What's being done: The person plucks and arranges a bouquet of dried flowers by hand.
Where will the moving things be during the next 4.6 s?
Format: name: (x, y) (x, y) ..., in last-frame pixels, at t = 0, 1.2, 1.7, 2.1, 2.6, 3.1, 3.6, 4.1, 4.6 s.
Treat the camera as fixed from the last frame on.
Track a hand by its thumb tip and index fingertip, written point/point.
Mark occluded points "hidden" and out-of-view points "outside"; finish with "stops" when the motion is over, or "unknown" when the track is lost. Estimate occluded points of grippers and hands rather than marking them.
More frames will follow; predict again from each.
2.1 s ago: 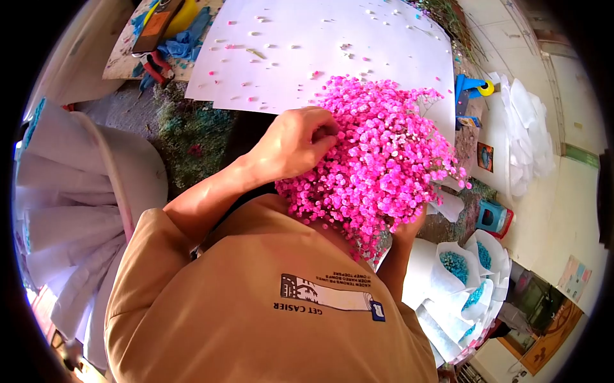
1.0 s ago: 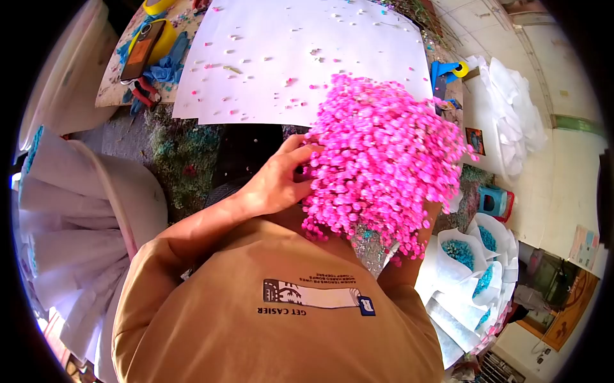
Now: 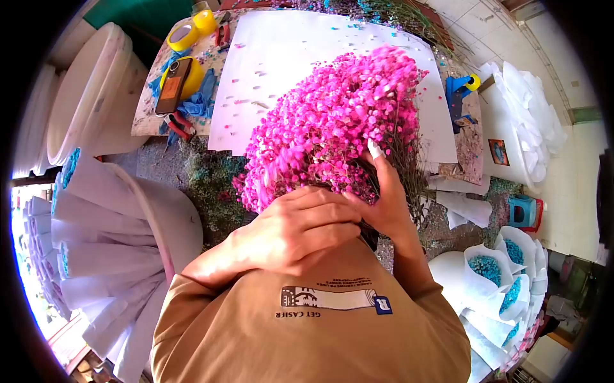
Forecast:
pink dried flower bouquet: (341, 129) (348, 122) (356, 115) (345, 109) (363, 118) (368, 127) (367, 118) (355, 118) (359, 115)
small bunch of white flower sprigs: hidden hidden hidden hidden (305, 194) (321, 183) (319, 177) (317, 170) (314, 161)
left hand: (329, 237)/(357, 224) (327, 217)/(337, 194) (292, 198)/(306, 186) (288, 175)/(283, 160) (298, 177)/(286, 172) (342, 185)/(339, 185) (365, 162)/(363, 151) (358, 154)/(354, 146) (313, 166)/(314, 151)
right hand: (350, 192)/(374, 140) (364, 135)/(396, 96) (339, 196)/(332, 179) (318, 209)/(309, 198) (371, 181)/(373, 170) (362, 171)/(366, 160) (379, 156)/(385, 156) (370, 161)/(376, 158) (363, 168)/(370, 144)

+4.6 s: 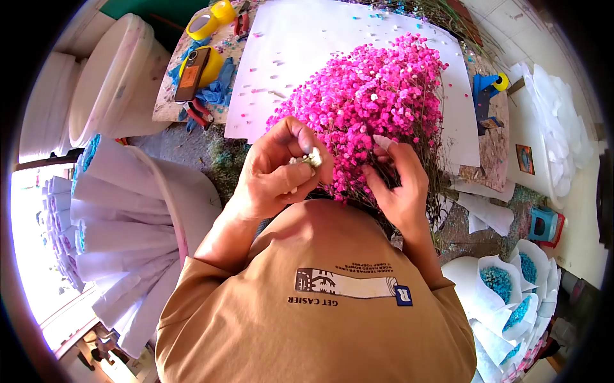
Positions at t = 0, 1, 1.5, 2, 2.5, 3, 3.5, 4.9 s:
pink dried flower bouquet: (369, 110) (370, 108) (384, 105) (359, 132) (349, 126) (350, 122) (347, 126) (342, 124)
small bunch of white flower sprigs: (309, 159) (302, 114) (328, 95) (339, 75) (294, 200) (286, 193) hidden (219, 185)
left hand: (308, 165)/(310, 149) (315, 120)/(317, 108) (330, 99)/(333, 86) (344, 78)/(350, 75) (313, 201)/(312, 192) (298, 191)/(297, 186) (218, 182)/(216, 191) (226, 176)/(227, 156)
right hand: (371, 166)/(379, 141) (330, 171)/(326, 149) (338, 171)/(335, 149) (334, 229)/(324, 209) (347, 177)/(342, 155) (330, 180)/(329, 157) (334, 173)/(338, 157) (334, 163)/(337, 150)

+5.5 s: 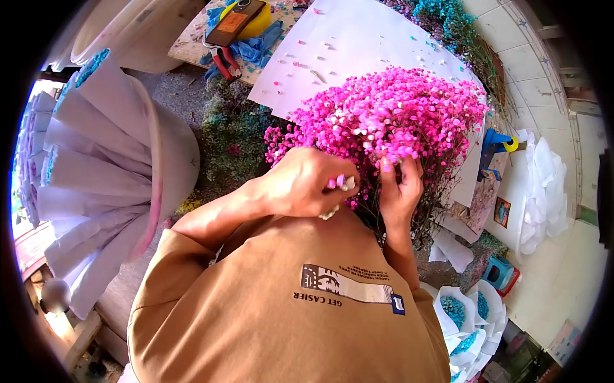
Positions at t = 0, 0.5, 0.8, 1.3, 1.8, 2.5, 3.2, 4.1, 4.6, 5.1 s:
pink dried flower bouquet: (384, 124) (387, 127) (402, 126) (397, 125) (389, 124) (387, 122) (383, 127) stops
single pale flower sprig: hidden hidden hidden hidden hidden hidden (293, 51) (315, 72) (320, 70) (320, 70)
left hand: (352, 192)/(349, 184) (299, 169)/(303, 156) (356, 144)/(355, 138) (361, 168)/(367, 158) (347, 172)/(352, 163) (352, 172)/(358, 163) (311, 86)/(313, 79) (296, 66)/(299, 60) (333, 94)/(330, 90) (330, 85)/(329, 82)
right hand: (386, 160)/(390, 151) (397, 152)/(395, 144) (388, 162)/(394, 148) (386, 164)/(393, 151) (376, 169)/(386, 156) (378, 169)/(395, 151) (391, 166)/(400, 157) stops

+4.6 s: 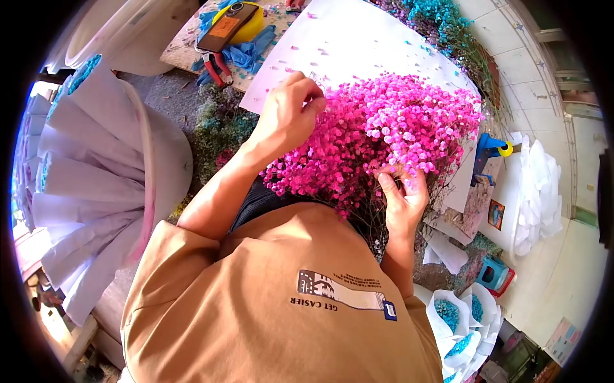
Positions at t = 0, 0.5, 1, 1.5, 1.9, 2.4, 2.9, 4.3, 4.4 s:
left hand: (325, 104)/(322, 99) (322, 95)/(321, 91) (330, 105)/(329, 97) (345, 121)/(336, 116) (320, 104)/(306, 99) (316, 110)/(309, 105) (329, 115)/(330, 105) (343, 122)/(335, 114) (343, 122)/(337, 113)

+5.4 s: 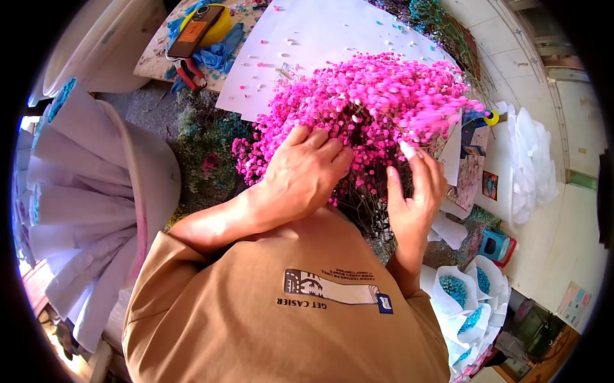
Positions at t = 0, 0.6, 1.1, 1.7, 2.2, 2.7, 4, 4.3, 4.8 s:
pink dried flower bouquet: (363, 123) (350, 122) (350, 119) (356, 118) (366, 117) (368, 116) (353, 118) stops
left hand: (335, 177)/(341, 159) (316, 169)/(323, 152) (315, 165)/(320, 147) (313, 142)/(307, 111) (310, 134)/(308, 112) (300, 136)/(302, 120) (296, 137)/(298, 129) (298, 120)/(299, 110) (313, 119)/(311, 110)
right hand: (393, 170)/(409, 145) (375, 131)/(396, 102) (333, 122)/(341, 112) (346, 120)/(345, 110) (343, 139)/(350, 122) (321, 153)/(314, 141) (322, 154)/(322, 139) (322, 151)/(324, 134) (343, 143)/(350, 124)

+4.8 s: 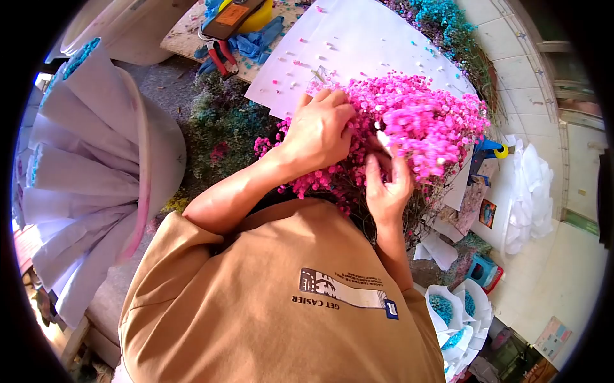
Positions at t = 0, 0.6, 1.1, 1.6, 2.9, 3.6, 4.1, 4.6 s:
left hand: (348, 129)/(348, 120) (359, 113)/(355, 103) (363, 129)/(361, 113) (351, 115)/(354, 101) (365, 82)/(367, 79) (332, 167)/(343, 149) (341, 163)/(347, 147) (336, 140)/(337, 133)
right hand: (372, 157)/(381, 140) (376, 138)/(382, 119) (372, 136)/(375, 120) (365, 142)/(368, 127) (355, 145)/(354, 128) (372, 135)/(390, 111) (361, 140)/(368, 127) (383, 134)/(380, 133)

